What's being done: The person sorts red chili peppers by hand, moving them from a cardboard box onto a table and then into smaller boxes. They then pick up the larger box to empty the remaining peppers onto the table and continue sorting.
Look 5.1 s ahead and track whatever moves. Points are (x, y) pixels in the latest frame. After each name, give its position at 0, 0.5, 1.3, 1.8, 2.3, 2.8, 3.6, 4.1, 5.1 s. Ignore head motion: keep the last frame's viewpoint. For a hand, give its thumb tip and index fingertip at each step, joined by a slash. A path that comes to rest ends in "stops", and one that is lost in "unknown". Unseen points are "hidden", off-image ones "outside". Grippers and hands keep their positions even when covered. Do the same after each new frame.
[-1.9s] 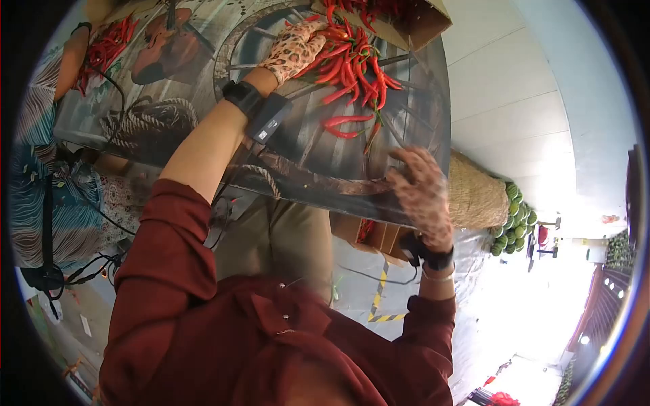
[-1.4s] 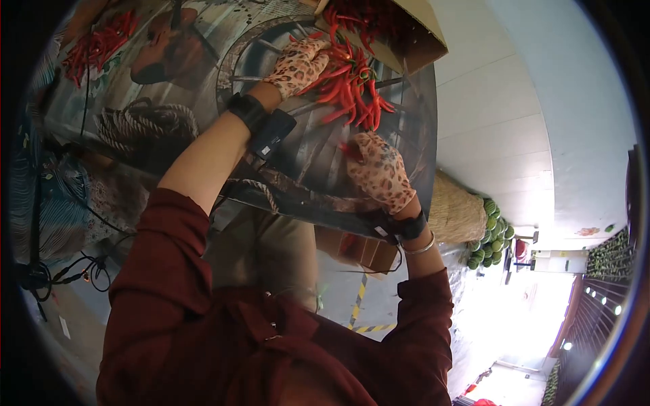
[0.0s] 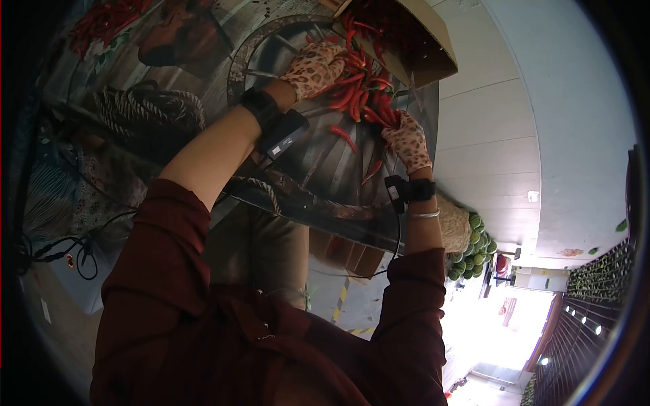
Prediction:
bunch of red chili peppers: (388, 116) (405, 129) (385, 119) (416, 139) (435, 244) (384, 266) hidden hidden hidden
left hand: (343, 63)/(345, 50) (343, 63)/(344, 50) (344, 63)/(344, 49) (342, 65)/(346, 53) (346, 66)/(347, 55) (314, 51)/(330, 45) (338, 63)/(345, 55) stops
right hand: (385, 129)/(395, 113) (396, 136)/(399, 129) (379, 129)/(389, 117) (405, 145)/(409, 139) (426, 247)/(428, 241) (378, 268)/(381, 267) (365, 260)/(362, 257) (391, 191)/(388, 184) (399, 100)/(408, 92)

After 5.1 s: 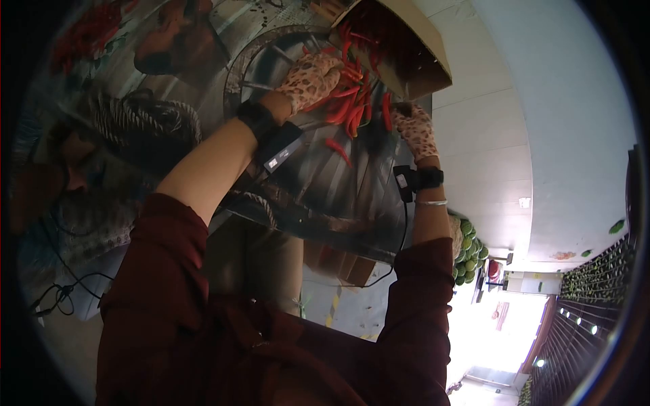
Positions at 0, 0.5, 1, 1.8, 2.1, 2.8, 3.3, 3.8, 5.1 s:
bunch of red chili peppers: (390, 112) (387, 109) (363, 107) (362, 113) (370, 111) (387, 133) (400, 153) (409, 157) (449, 254)
left hand: (337, 72)/(338, 65) (337, 72)/(339, 64) (336, 72)/(339, 66) (339, 76)/(340, 69) (341, 78)/(343, 70) (337, 73)/(342, 67) (337, 72)/(341, 68) (337, 74)/(340, 67) (323, 72)/(340, 67)
right hand: (394, 113)/(402, 104) (380, 121)/(391, 117) (345, 114)/(378, 101) (353, 117)/(366, 95) (362, 115)/(369, 96) (381, 136)/(391, 135) (394, 153)/(398, 149) (405, 156)/(407, 153) (444, 261)/(446, 247)

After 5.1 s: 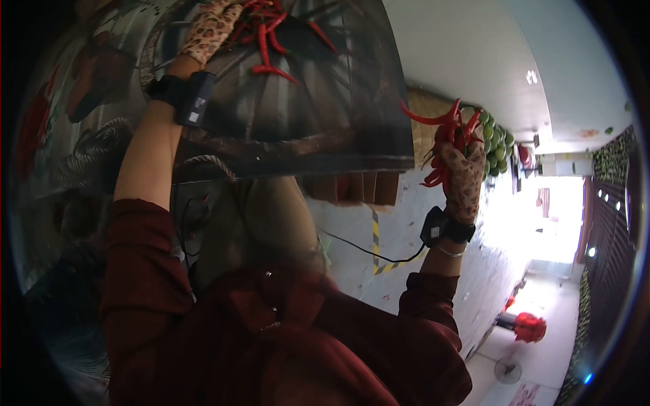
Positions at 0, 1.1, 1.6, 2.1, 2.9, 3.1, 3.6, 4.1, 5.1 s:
bunch of red chili peppers: hidden hidden hidden (267, 62) (278, 39) (298, 47) (341, 20) (327, 16) (275, 12)
left hand: (227, 13)/outside (205, 16)/outside (219, 15)/(235, 1) (235, 9)/(242, 1) stops
right hand: (447, 147)/(445, 130) (361, 178)/(367, 171) (396, 184)/(393, 182) (419, 113)/(416, 107) (271, 60)/(275, 30) (296, 67)/(304, 40) (332, 30)/(339, 26) (314, 21)/(322, 22) (264, 29)/(266, 6)

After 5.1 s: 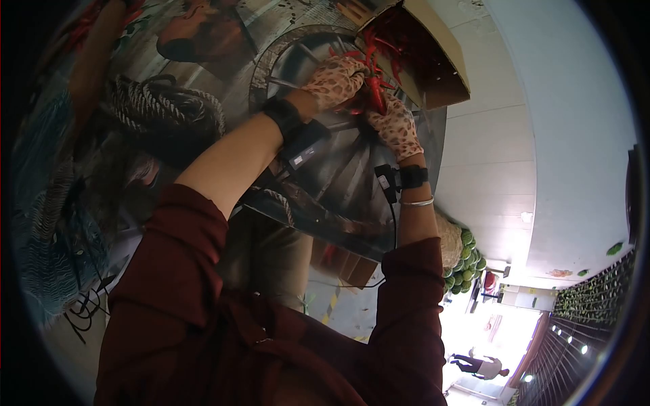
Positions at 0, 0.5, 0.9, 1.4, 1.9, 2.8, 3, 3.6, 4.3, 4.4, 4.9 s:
bunch of red chili peppers: (378, 98) (398, 121) (392, 124) (387, 126) (388, 129) (395, 119) (412, 126) (434, 160) (410, 131) (409, 129) (417, 141)
right hand: (369, 113)/(379, 92) (387, 130)/(394, 127) (383, 120)/(404, 107) (376, 118)/(404, 100) (376, 145)/(403, 113) (393, 123)/(399, 112) (412, 134)/(412, 129) (431, 165)/(430, 163) (409, 131)/(420, 122) (406, 129)/(417, 120) (413, 137)/(415, 131)

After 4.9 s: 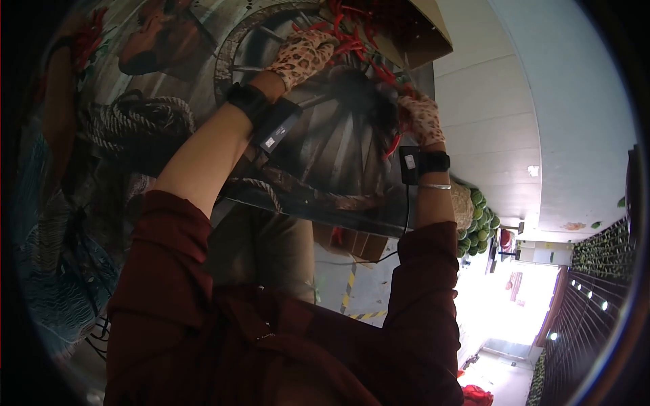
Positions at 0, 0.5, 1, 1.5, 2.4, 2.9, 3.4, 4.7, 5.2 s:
bunch of red chili peppers: (404, 104) (416, 145) (396, 138) (394, 114) (372, 127) (373, 125) (415, 134) (347, 237) hidden
right hand: (399, 99)/(400, 93) (411, 141)/(411, 131) (393, 146)/(398, 130) (386, 114)/(395, 101) (360, 137)/(385, 107) (376, 137)/(382, 112) (407, 135)/(407, 128) (359, 232)/(366, 229) (415, 236)/(416, 231)

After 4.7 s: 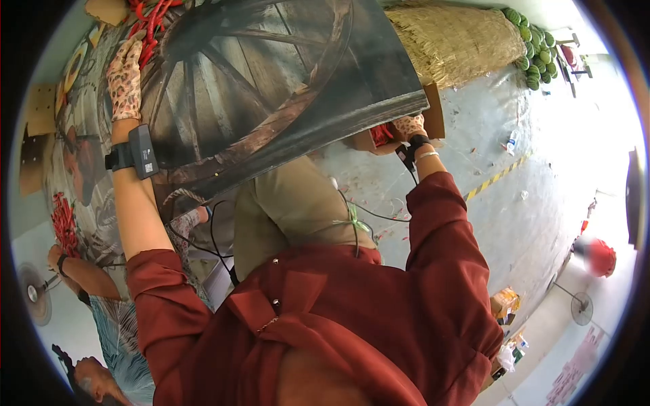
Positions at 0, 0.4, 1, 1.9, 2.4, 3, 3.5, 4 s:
bunch of red chili peppers: hidden hidden hidden hidden outside outside (168, 34) (168, 34)
left hand: (137, 46)/(142, 34) (133, 46)/(137, 37) (126, 49)/(133, 38) (128, 47)/(114, 40) outside outside outside unknown
right hand: (395, 118)/(401, 110) (433, 97)/(432, 89) (229, 261)/(225, 256) (219, 259)/(217, 254) stops

